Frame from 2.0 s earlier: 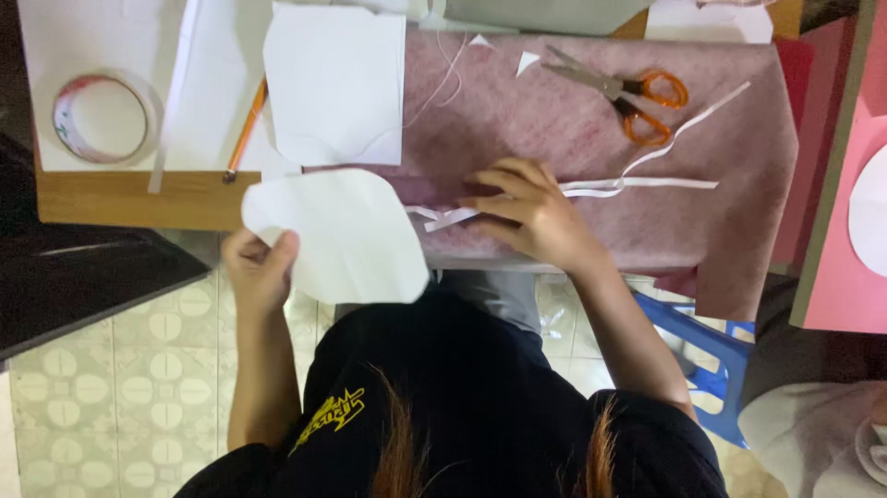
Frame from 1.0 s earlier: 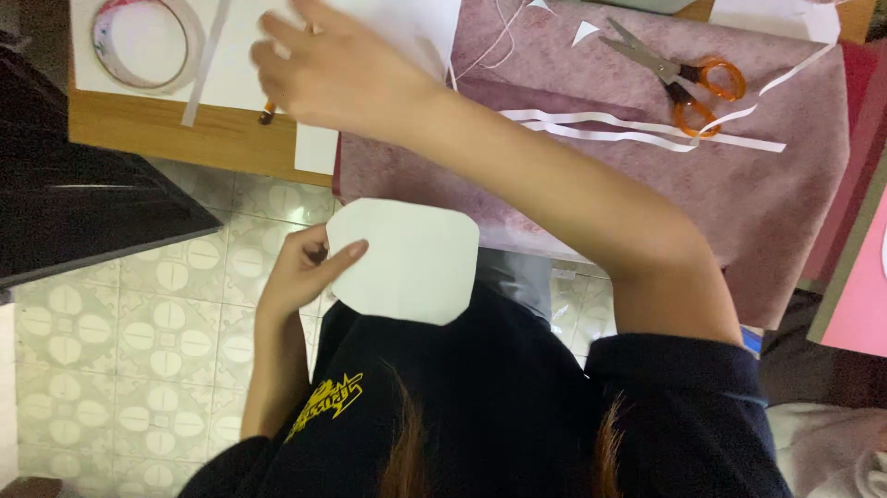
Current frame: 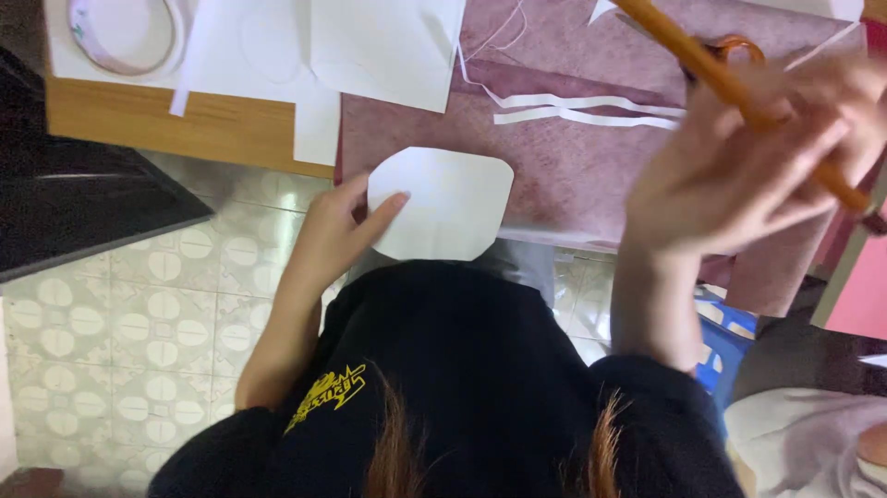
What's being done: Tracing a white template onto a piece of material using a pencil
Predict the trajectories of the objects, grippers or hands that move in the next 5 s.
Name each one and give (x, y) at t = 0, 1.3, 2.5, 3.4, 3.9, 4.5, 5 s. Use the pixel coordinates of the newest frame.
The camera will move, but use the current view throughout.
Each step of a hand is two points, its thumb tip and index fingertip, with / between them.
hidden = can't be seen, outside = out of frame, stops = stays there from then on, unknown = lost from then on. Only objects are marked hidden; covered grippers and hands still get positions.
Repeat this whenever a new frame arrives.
white paper template: (441, 205) (509, 224) (562, 170) (522, 174) (468, 215) (417, 236) (417, 236)
orange pencil: (741, 100) (655, 233) (687, 237) (628, 224) (523, 235) (450, 245) (486, 243)
mottled pink fabric sheet: (589, 138) (589, 138) (601, 134) (602, 144) (599, 162) (598, 166) (587, 172)
left hand: (403, 199)/(394, 199) (463, 240)/(453, 212) (401, 262)/(388, 238) (366, 239)/(374, 214) (313, 247)/(389, 211) (367, 250)/(386, 218) (390, 242)/(391, 214)
right hand: (790, 122)/(818, 122) (582, 229)/(621, 267) (611, 230)/(653, 250) (542, 226)/(572, 252) (465, 258)/(492, 286) (429, 287)/(463, 305) (435, 296)/(468, 293)

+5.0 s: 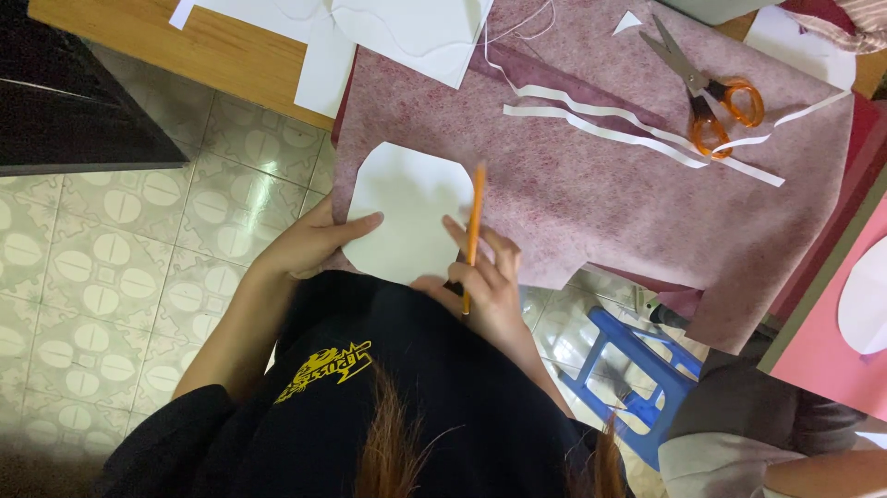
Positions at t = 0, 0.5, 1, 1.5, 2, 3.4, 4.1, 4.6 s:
white paper template: (409, 214) (397, 210) (392, 211) (395, 205) (397, 207) (390, 207) (391, 202) (396, 202)
orange pencil: (474, 238) (409, 231) (401, 231) (408, 225) (455, 226) (460, 173) (458, 171) (540, 144)
mottled pink fabric sheet: (596, 173) (594, 174) (593, 171) (581, 164) (584, 160) (593, 162) (591, 158) (593, 154)
left hand: (380, 217)/(385, 190) (347, 201)/(370, 190) (352, 192)/(384, 187) (381, 234)/(391, 189) (381, 226)/(391, 187) (391, 178)/(392, 190) (396, 155)/(393, 178) (397, 156)/(386, 183)
right hand: (417, 277)/(451, 279) (406, 266)/(413, 275) (400, 267)/(406, 275) (404, 263)/(408, 270) (407, 290)/(438, 263) (420, 220)/(449, 216) (418, 221)/(444, 211) (484, 181)/(499, 176)

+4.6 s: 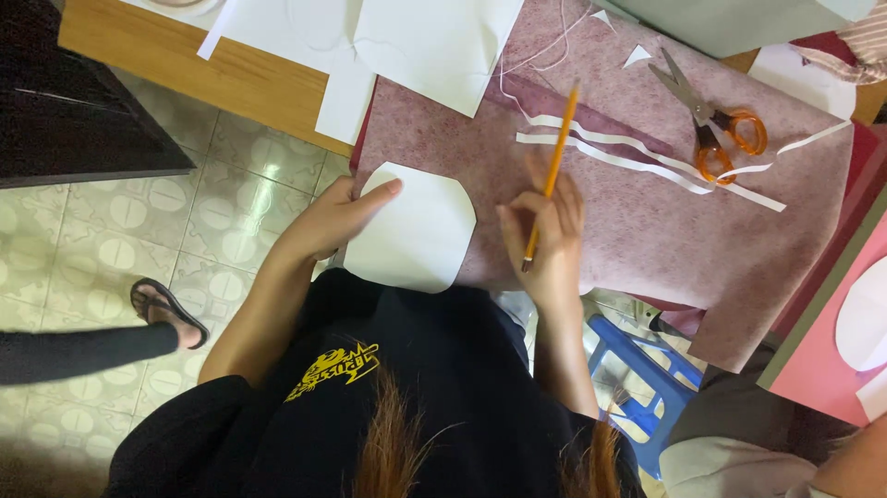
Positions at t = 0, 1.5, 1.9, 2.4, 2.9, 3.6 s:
white paper template: (410, 227) (406, 222) (412, 215) (412, 216) (411, 208) (415, 205)
orange pencil: (552, 176) (734, 109) (742, 97) (777, 113) (488, 208) (495, 205)
mottled pink fabric sheet: (601, 183) (609, 186) (617, 184) (619, 180) (613, 171) (610, 178)
left hand: (412, 183)/(401, 208) (392, 174)/(394, 195) (400, 164)/(405, 169) (393, 190)/(397, 190) (390, 192)/(381, 201) (369, 222)/(381, 201)
right hand: (497, 209)/(512, 205) (641, 111)/(691, 128) (645, 100)/(696, 120) (690, 99)/(740, 110) (447, 243)/(471, 238) (441, 241)/(468, 237)

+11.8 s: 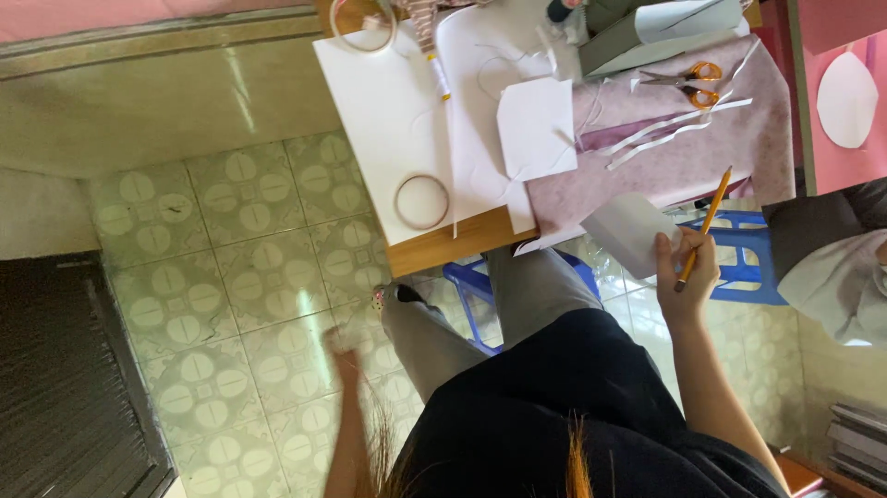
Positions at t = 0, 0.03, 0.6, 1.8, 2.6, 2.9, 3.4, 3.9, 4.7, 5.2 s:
white paper template: (633, 234) (635, 230) (643, 207) (644, 195) (620, 205) stops
orange pencil: (704, 228) (706, 223) (718, 169) (716, 168) (685, 165) (681, 162) (670, 166) stops
mottled pink fabric sheet: (665, 145) (665, 145) (665, 145) (665, 145) (665, 145) (665, 145) (665, 145) (652, 164) (653, 163) (664, 164)
left hand: (350, 333)/(332, 318) (385, 320)/(372, 305) (552, 302)/(539, 284) (526, 264)/(519, 251) (526, 267)/(525, 259) (549, 269)/(540, 258) (532, 261)/(520, 259) (540, 277)/(513, 267) (531, 273)/(497, 269) (530, 272)/(523, 256)
right hand: (663, 239)/(678, 257) (663, 234)/(679, 253) (682, 185)/(701, 198) (685, 173)/(705, 188) (650, 179)/(670, 191) (647, 180)/(668, 193) (636, 188)/(655, 200) stops

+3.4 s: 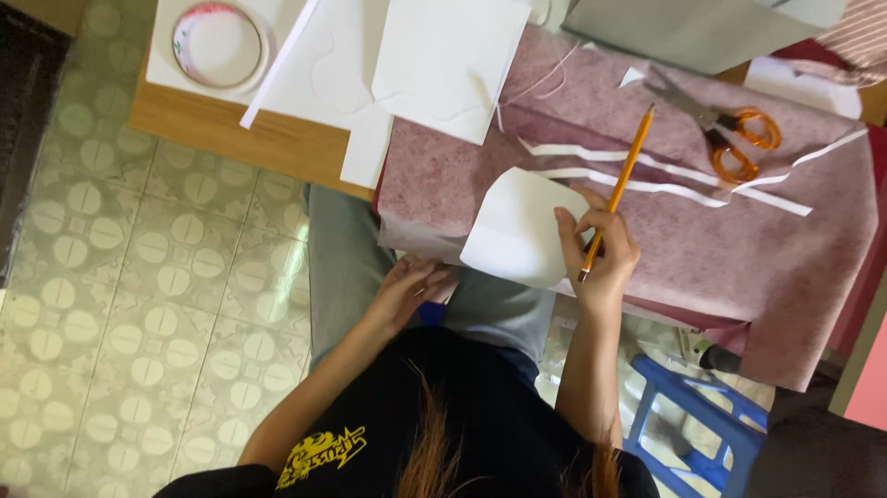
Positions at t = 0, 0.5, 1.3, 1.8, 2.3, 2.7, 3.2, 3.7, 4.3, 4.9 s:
white paper template: (524, 227) (519, 228) (521, 228) (522, 231) (518, 231) (511, 242) (477, 256) (455, 260) (442, 257) (440, 258)
orange pencil: (617, 192) (612, 192) (611, 191) (611, 192) (609, 191) (594, 197) (548, 205) (527, 225) (470, 247) (462, 247)
mottled pink fabric sheet: (631, 201) (625, 204) (625, 202) (632, 202) (628, 200) (625, 205) (620, 211) (618, 212) (615, 216) (615, 219)
left hand: (431, 266)/(425, 261) (428, 290)/(413, 267) (417, 278)/(392, 262) (406, 273)/(408, 251) (416, 285)/(420, 260) (421, 296)/(427, 266) (438, 309)/(436, 280) (441, 300)/(440, 277) (411, 292)/(434, 272) (354, 283)/(415, 254)
right hand: (563, 209)/(579, 234) (556, 207)/(572, 232) (558, 206)/(572, 230) (557, 208)/(572, 231) (551, 210)/(569, 230) (539, 216)/(554, 235) (506, 222)/(508, 239) (478, 245)/(483, 254) (435, 276)/(449, 276) (433, 280)/(446, 278)

